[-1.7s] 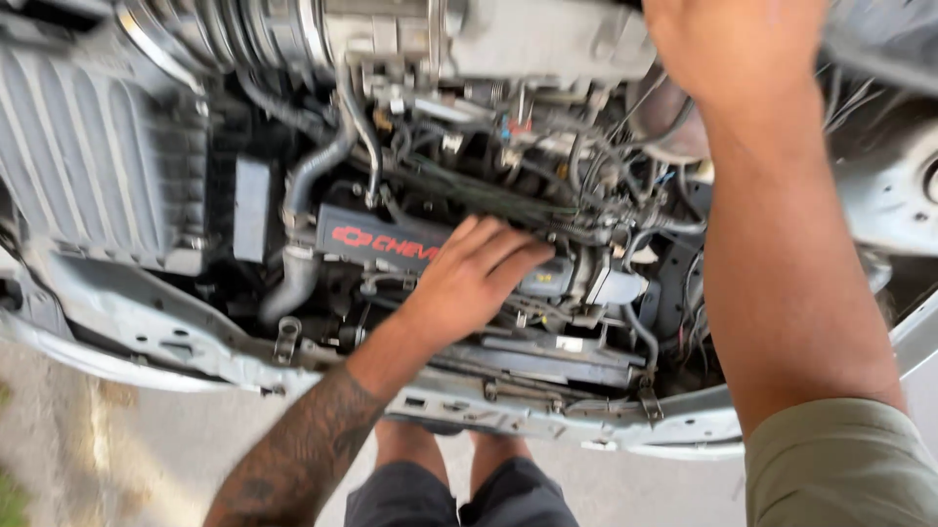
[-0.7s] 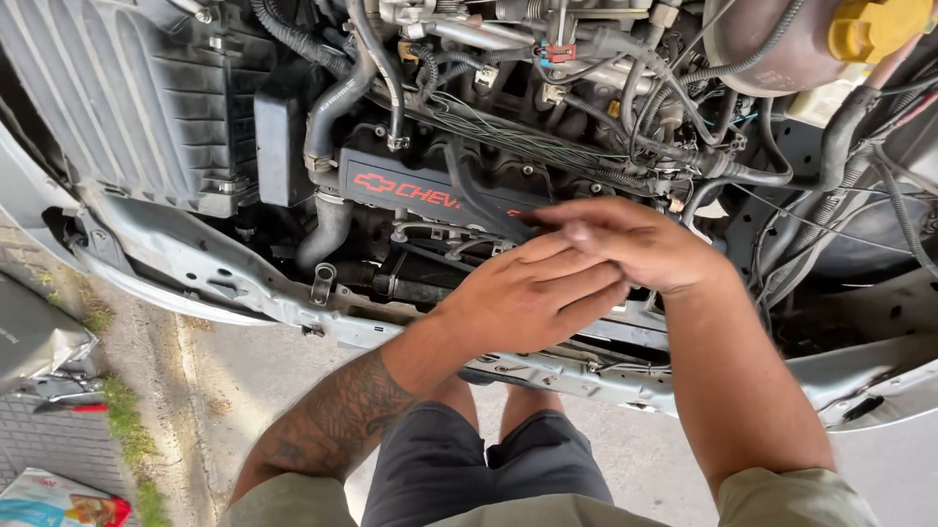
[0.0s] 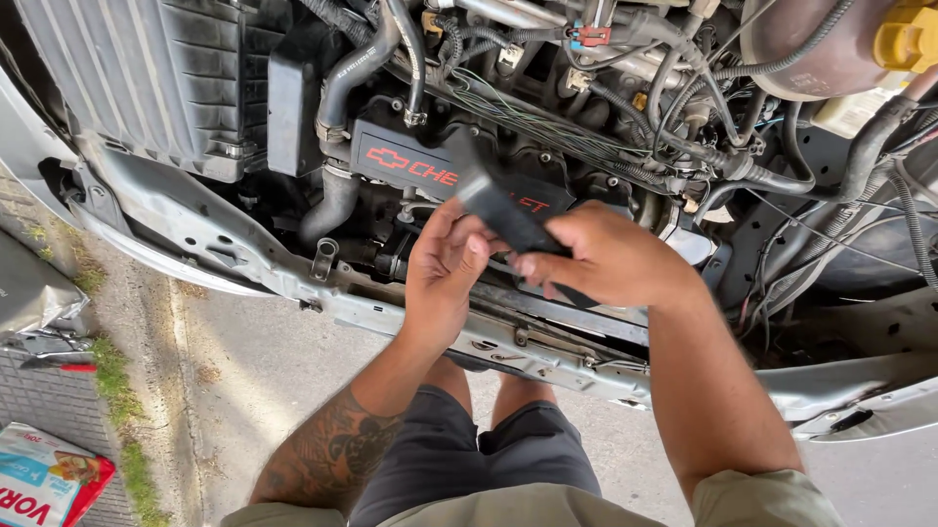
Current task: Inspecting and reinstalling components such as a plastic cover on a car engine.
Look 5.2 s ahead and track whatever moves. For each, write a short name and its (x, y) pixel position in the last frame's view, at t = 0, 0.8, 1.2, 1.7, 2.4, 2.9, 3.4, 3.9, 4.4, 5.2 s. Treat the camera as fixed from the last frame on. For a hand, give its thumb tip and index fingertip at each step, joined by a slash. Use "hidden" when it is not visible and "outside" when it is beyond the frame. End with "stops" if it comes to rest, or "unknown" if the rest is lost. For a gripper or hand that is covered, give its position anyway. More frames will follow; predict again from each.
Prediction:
black plastic cover with curved end: (513, 217) (418, 215) (430, 209) (405, 196) (384, 202) (377, 211) (426, 244) (593, 85) (455, 69) (494, 134)
left hand: (476, 232)/(483, 204) (420, 231)/(393, 205) (416, 223)/(396, 197) (451, 257)/(424, 182) (447, 271)/(409, 190) (446, 271)/(402, 209) (476, 292)/(434, 239) (515, 150)/(475, 106) (399, 126)/(399, 108) (344, 119)/(342, 101)
right hand: (513, 266)/(533, 282) (495, 209)/(483, 181) (515, 273)/(524, 249) (501, 279)/(517, 288) (513, 271)/(522, 266) (556, 232)/(551, 231) (477, 253)/(472, 212) (618, 115)/(614, 110) (467, 108)/(497, 90) (505, 167)/(530, 135)

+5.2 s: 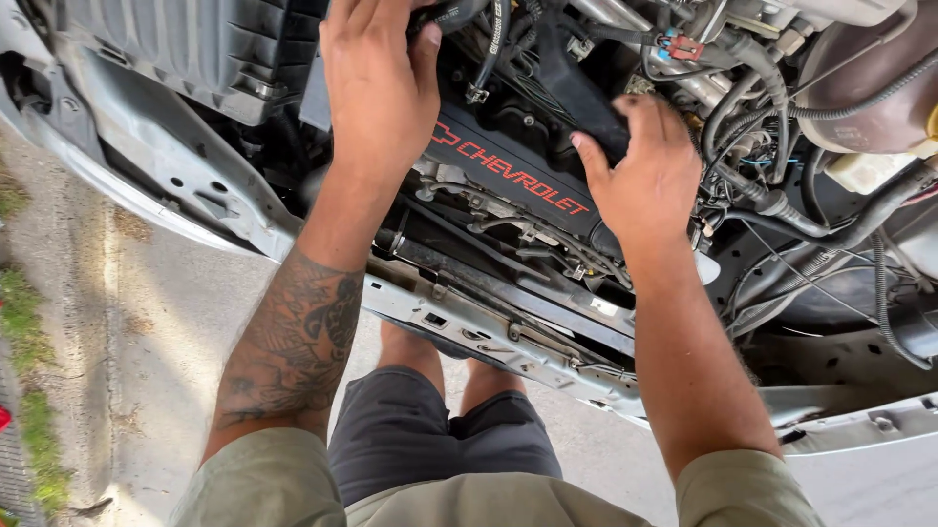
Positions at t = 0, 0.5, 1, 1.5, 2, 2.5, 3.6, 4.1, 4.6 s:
black plastic cover with curved end: (579, 95) (597, 88) (617, 75) (582, 72) (565, 100) (653, 140) (626, 93) (615, 85) (609, 85)
right hand: (578, 135)/(619, 106) (630, 113)/(632, 88) (603, 104)/(641, 65) (589, 117)/(621, 61) (571, 130)/(607, 91) (581, 192)/(631, 183) (682, 186)/(696, 174) (677, 164)/(709, 131) (668, 155)/(675, 123)

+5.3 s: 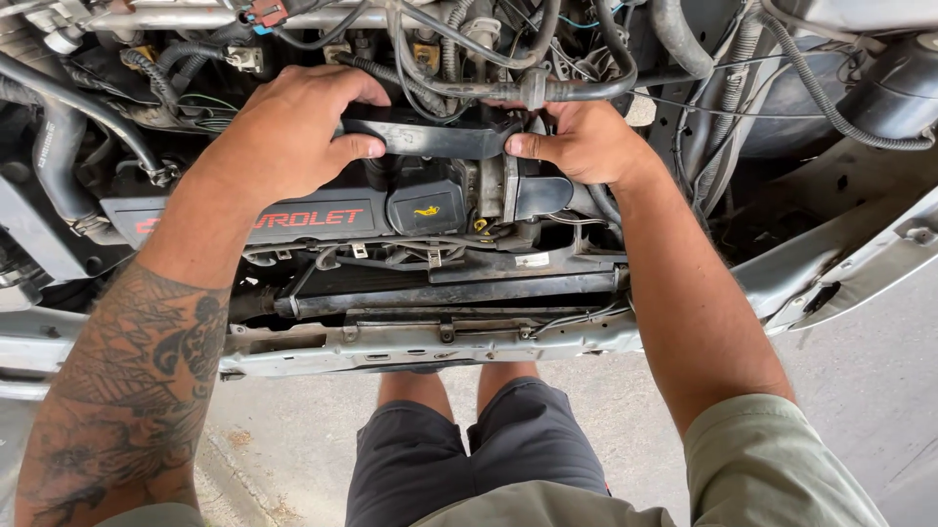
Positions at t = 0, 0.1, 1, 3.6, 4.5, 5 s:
black plastic cover with curved end: (410, 136) (411, 138) (400, 147) (369, 172) (429, 135) (453, 134)
left hand: (376, 151)/(381, 105) (375, 152)/(382, 106) (376, 148)/(396, 118) (236, 151)/(205, 160) (238, 142)/(215, 126) (251, 139)/(221, 120)
right hand: (507, 143)/(495, 105) (506, 143)/(494, 103) (464, 163)/(452, 127) (314, 50)/(332, 78) (419, 143)/(376, 115) (424, 141)/(384, 107)

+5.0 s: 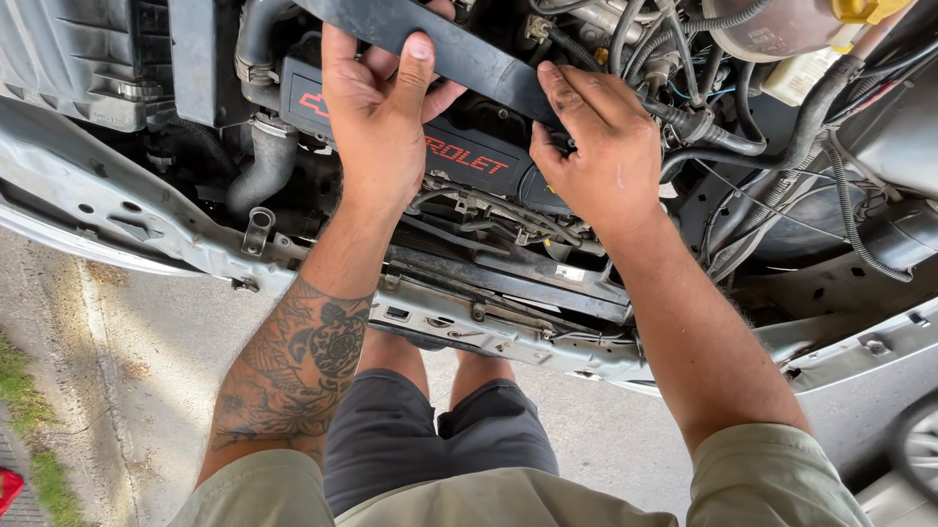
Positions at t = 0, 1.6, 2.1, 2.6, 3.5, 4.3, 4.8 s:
black plastic cover with curved end: (579, 117) (579, 140) (580, 132) (586, 124) (619, 150) stops
long black plastic cover strip: (403, 26) (413, 53) (428, 67) (397, 43) (376, 49) (372, 44) (419, 76)
left hand: (426, 37)/(399, 2) (429, 132)/(442, 150) unknown
right hand: (547, 113)/(546, 66) (507, 107)/(498, 65) (506, 111)/(502, 73) (493, 113)/(494, 58) (436, 79)/(469, 78) (421, 65)/(435, 39) (418, 84)/(431, 62)

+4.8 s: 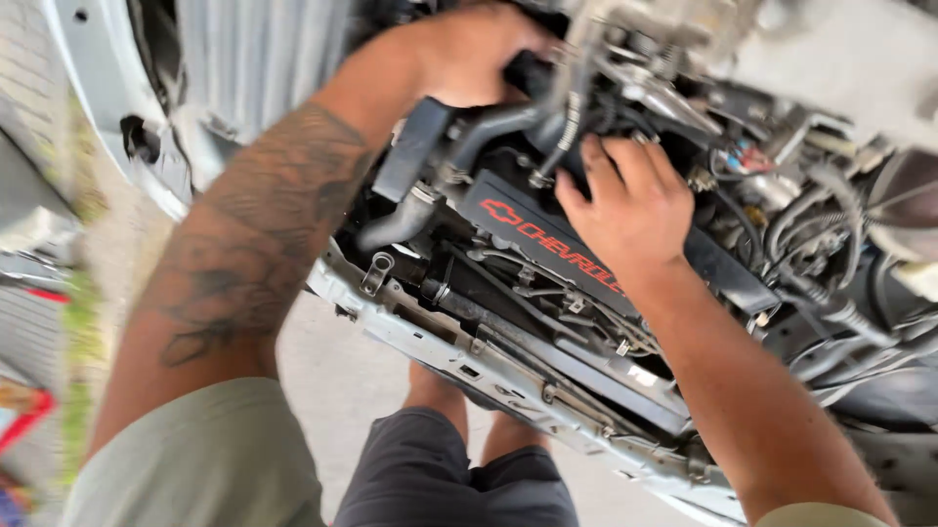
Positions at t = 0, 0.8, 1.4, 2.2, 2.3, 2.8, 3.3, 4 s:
long black plastic cover strip: (564, 149) (587, 141) (571, 149) (560, 126) (554, 115) (557, 113) (545, 107) (543, 134)
left hand: (522, 112)/(559, 76) (541, 74)/(581, 78) (526, 72)/(583, 72) unknown
right hand: (569, 161)/(589, 148) (561, 169)/(591, 150) (576, 156)/(583, 157) (560, 138)/(596, 148) (560, 137)/(602, 148) (578, 127)/(600, 155) (578, 130)/(598, 155) (595, 178)/(613, 147)

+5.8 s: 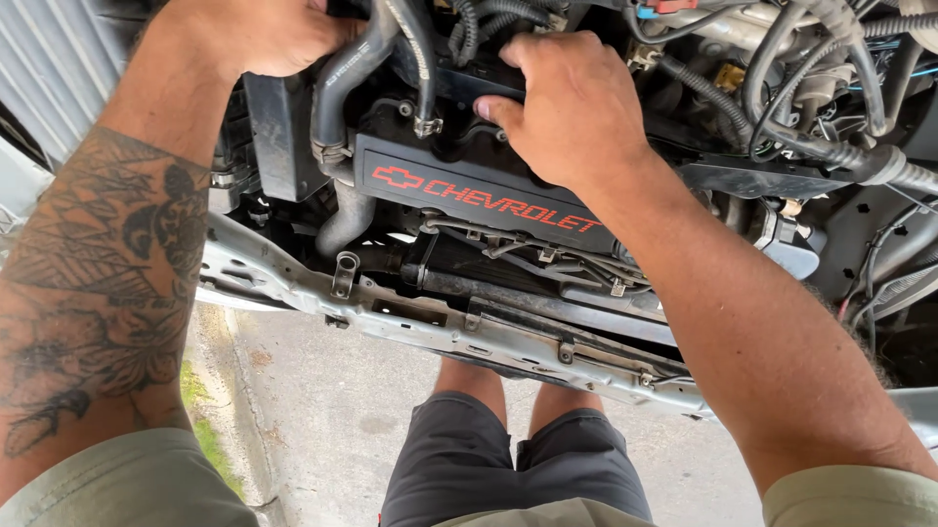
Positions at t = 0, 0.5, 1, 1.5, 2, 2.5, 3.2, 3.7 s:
long black plastic cover strip: (451, 83) (443, 85) (427, 73) (423, 72) (474, 98) (476, 77) (466, 94) (449, 83)
left hand: (381, 30)/(326, 42) (383, 27)/(394, 32) outside/(371, 5) (332, 28)/(324, 32) (388, 73)/(397, 16) (402, 42)/(404, 28) (413, 43)/(426, 24) (269, 50)/(274, 72)
right hand: (479, 107)/(509, 65) (445, 87)/(501, 88) (440, 83)/(496, 72) (445, 90)/(498, 67) (461, 120)/(512, 115) (491, 109)/(513, 113) (462, 122)/(477, 93) (521, 117)/(516, 81)

